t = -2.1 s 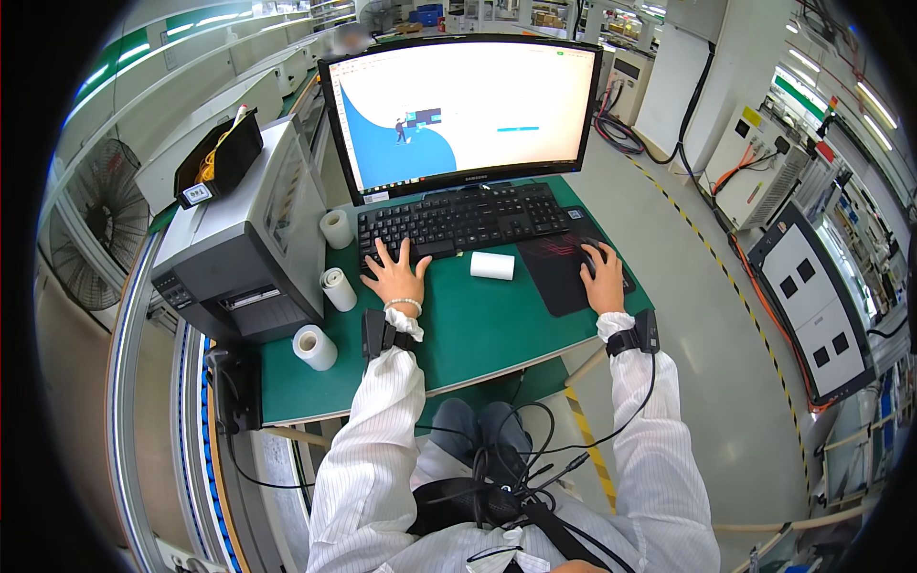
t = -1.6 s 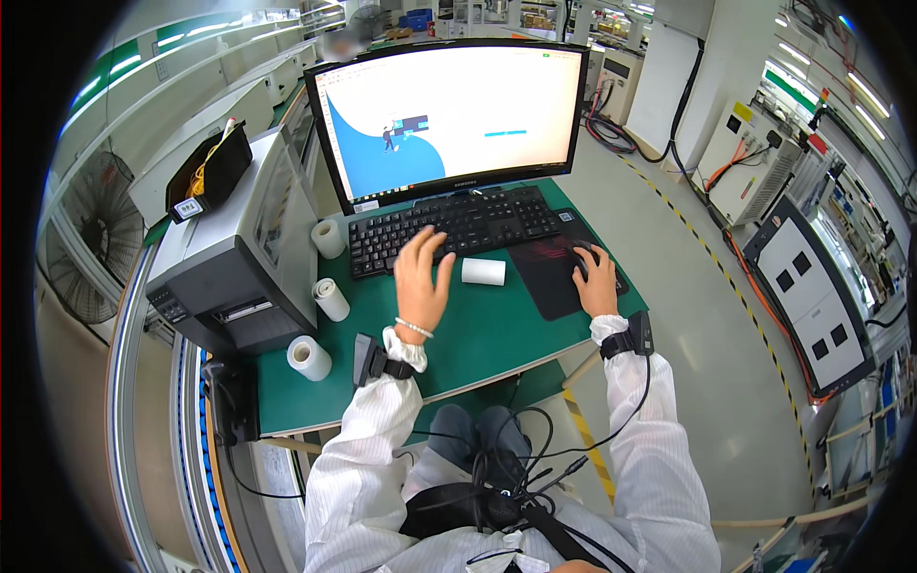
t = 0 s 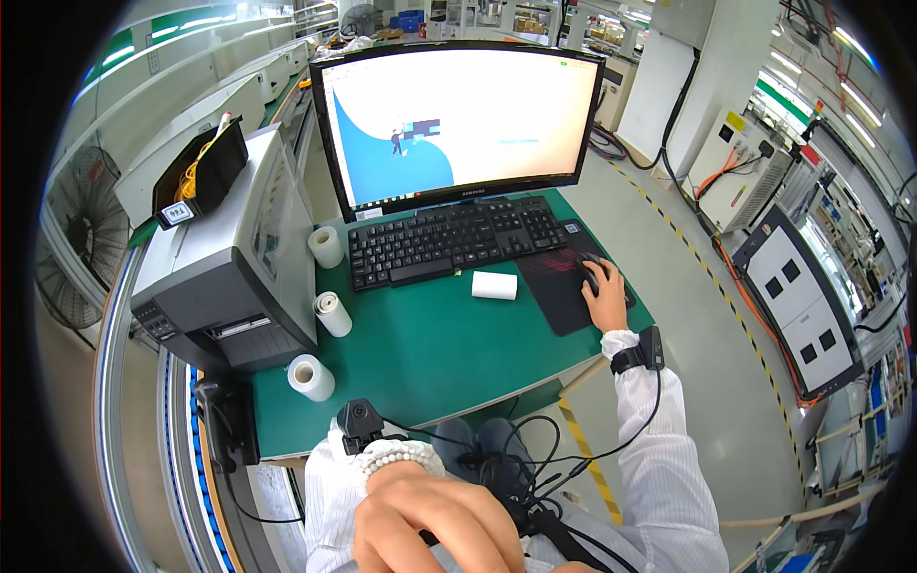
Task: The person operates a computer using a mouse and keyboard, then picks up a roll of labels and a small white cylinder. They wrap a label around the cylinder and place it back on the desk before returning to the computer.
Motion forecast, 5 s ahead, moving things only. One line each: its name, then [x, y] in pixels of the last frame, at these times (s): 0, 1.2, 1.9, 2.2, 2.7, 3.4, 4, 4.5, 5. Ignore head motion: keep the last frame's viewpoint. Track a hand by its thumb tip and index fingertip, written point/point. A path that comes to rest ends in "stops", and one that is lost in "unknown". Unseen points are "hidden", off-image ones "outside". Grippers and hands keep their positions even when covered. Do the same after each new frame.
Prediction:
left hand: outside outside outside outside outside outside outside outside [444, 442]/[480, 458]

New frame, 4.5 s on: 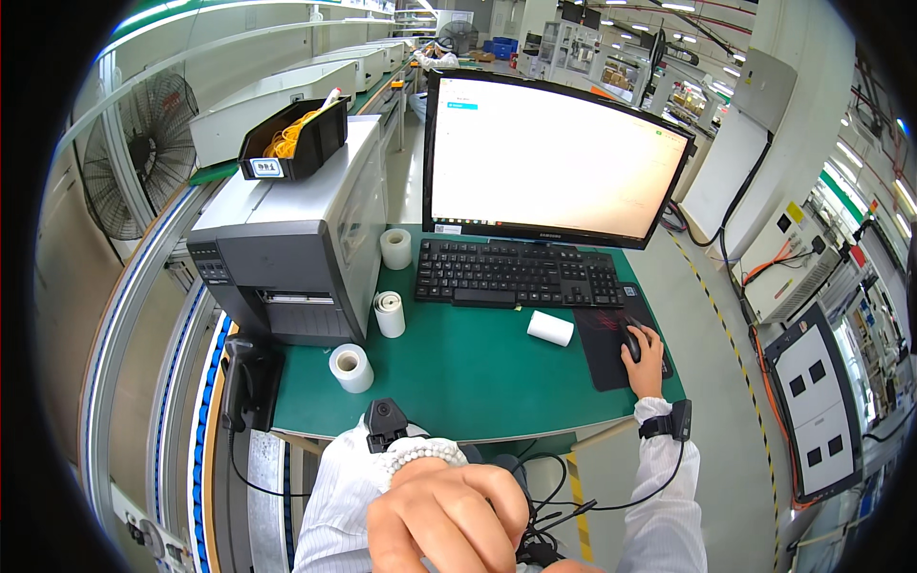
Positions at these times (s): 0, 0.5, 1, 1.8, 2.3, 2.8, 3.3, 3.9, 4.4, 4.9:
left hand: outside [527, 463]/[542, 484] [516, 302]/[511, 314] [497, 299]/[491, 305] [492, 295]/[490, 295] [501, 294]/[503, 275] unknown

